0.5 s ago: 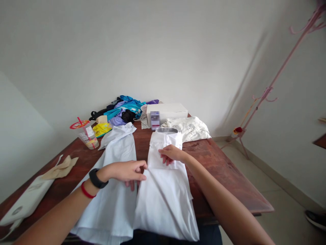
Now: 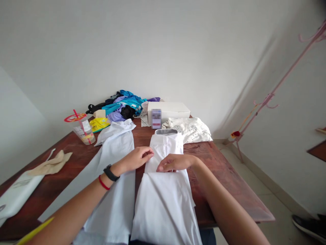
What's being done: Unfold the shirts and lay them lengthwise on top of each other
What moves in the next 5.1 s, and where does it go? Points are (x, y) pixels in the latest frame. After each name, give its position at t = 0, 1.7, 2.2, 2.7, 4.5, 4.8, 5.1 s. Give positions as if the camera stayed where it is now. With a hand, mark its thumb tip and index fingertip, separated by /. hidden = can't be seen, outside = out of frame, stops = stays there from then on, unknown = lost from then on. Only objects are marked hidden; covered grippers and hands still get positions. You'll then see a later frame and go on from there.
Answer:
white collared shirt: (165, 185) (164, 189) (162, 187) (159, 185) (152, 190) (148, 187) (148, 185)
left hand: (154, 156)/(155, 158) (155, 159)/(156, 160) (142, 151)/(136, 153) (132, 144)/(131, 136) (115, 159)/(117, 160) (83, 145)/(84, 135) (97, 157)/(106, 145)
right hand: (161, 171)/(160, 174) (158, 156)/(154, 158) (152, 161)/(152, 165) (154, 164)/(161, 167) (159, 158)/(167, 164) (163, 161)/(167, 164) (167, 165)/(168, 160)

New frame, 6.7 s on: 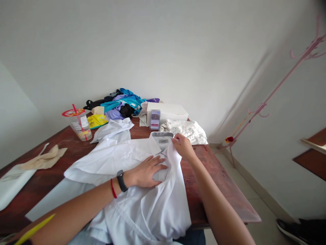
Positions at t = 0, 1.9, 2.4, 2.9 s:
white collared shirt: (145, 189) (150, 186) (137, 180) (131, 191)
left hand: (163, 184)/(168, 169) (163, 159)/(167, 166) (125, 117)/(124, 125) (102, 128)/(96, 133)
right hand: (174, 139)/(174, 142) (188, 131)/(188, 135) (179, 130)/(178, 136) (162, 147)/(164, 136)

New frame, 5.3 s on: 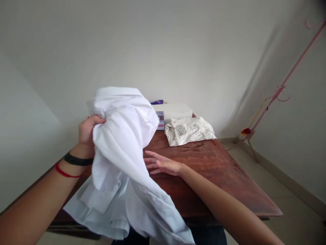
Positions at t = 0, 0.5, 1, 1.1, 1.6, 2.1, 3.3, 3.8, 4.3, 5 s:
white collared shirt: hidden (113, 157) (125, 171) (124, 171) (126, 168) (127, 158) stops
right hand: (155, 163)/(145, 152) (149, 225)/(139, 213) (136, 203)/(148, 190) (137, 202)/(149, 190) (146, 168)/(158, 173) (147, 174)/(157, 176) (149, 176)/(155, 176) (156, 151)/(154, 155) (157, 152)/(153, 155) (152, 156)/(153, 160)

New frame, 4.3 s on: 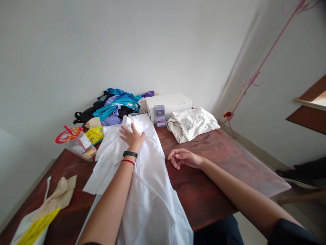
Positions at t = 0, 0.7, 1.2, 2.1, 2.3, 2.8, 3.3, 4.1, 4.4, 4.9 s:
cream shirt with gray cartoon print: (192, 124) (192, 124) (192, 124) (194, 125) (191, 132) stops
left hand: (143, 132)/(132, 124) (181, 139)/(182, 142) (178, 139)/(177, 137) (175, 133)/(179, 137) (177, 135)/(179, 135) (180, 140)/(178, 137) stops
right hand: (175, 156)/(169, 159) (171, 162)/(171, 165) (183, 140)/(182, 135) (194, 141)/(196, 143) (187, 162)/(191, 161) (184, 163)/(184, 164) (183, 162)/(182, 163) (183, 162)/(182, 164) (183, 162)/(181, 163) (185, 150)/(183, 165)

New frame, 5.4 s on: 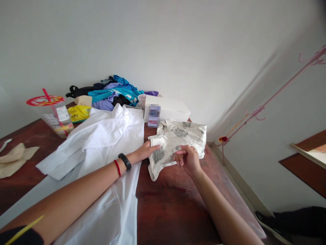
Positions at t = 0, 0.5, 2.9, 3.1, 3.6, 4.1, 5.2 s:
cream shirt with gray cartoon print: (178, 143) (177, 144) (177, 166) (170, 177) stops
left hand: (164, 146)/(163, 143) (163, 146)/(163, 143) (193, 241)/outside (175, 155)/(174, 163) (160, 150)/(163, 143) stops
right hand: (180, 145)/(176, 155) (187, 139)/(180, 145) (175, 142)/(177, 138) (175, 143)/(175, 141) (173, 145)/(170, 144) (171, 146)/(168, 146) (169, 147)/(167, 148)

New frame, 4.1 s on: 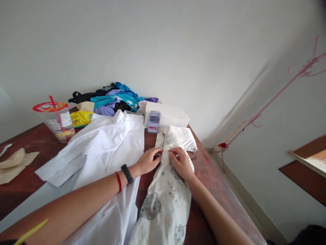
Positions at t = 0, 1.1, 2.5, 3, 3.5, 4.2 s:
cream shirt with gray cartoon print: (169, 184) (169, 183) (170, 182) (172, 182) (173, 180) (175, 180)
left hand: (161, 157)/(165, 151) (160, 157)/(164, 151) (160, 156)/(164, 152) (160, 156)/(163, 152) (162, 158)/(167, 153) (171, 182)/(179, 178)
right hand: (171, 152)/(168, 152) (170, 154)/(167, 155) (169, 155)/(166, 156) (169, 154)/(166, 155) (169, 153)/(169, 149) (172, 152)/(173, 145)

